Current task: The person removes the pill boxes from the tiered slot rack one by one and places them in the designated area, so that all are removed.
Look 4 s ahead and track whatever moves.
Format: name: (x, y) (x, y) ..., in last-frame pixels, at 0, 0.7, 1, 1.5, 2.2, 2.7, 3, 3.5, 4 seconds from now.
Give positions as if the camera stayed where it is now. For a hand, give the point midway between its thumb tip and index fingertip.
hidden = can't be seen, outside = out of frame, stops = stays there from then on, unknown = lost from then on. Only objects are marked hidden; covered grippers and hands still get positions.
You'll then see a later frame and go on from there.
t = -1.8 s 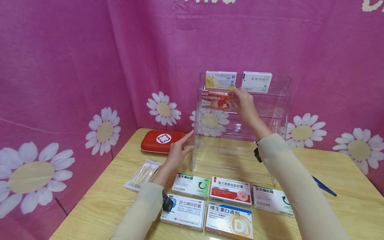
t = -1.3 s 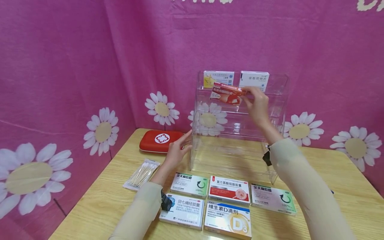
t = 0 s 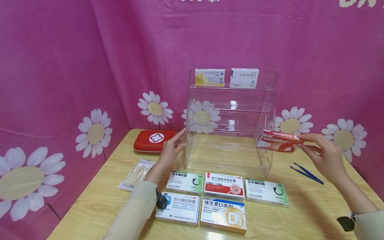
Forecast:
red medicine box: (278, 141) (302, 173) (308, 181) (312, 191) (310, 197) stops
right hand: (296, 141) (319, 170) (324, 176) (324, 183) (316, 186) (315, 177) (299, 156) (278, 114) (264, 83)

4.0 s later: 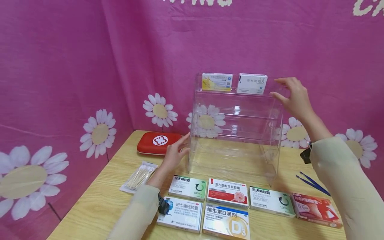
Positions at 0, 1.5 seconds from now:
right hand: (272, 89) (262, 78)

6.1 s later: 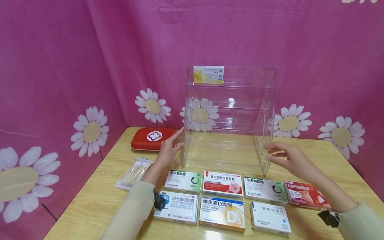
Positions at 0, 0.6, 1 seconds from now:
right hand: (263, 152) (237, 94) (227, 77)

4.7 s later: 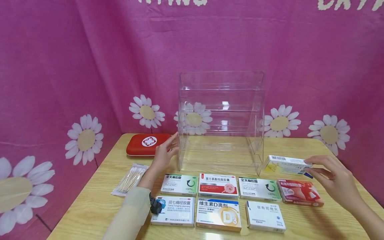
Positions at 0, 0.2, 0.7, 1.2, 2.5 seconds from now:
yellow and white medicine box: (287, 165) (294, 175) (302, 195) (307, 211) (308, 219)
right hand: (303, 165) (310, 174) (319, 192) (321, 202) (316, 207)

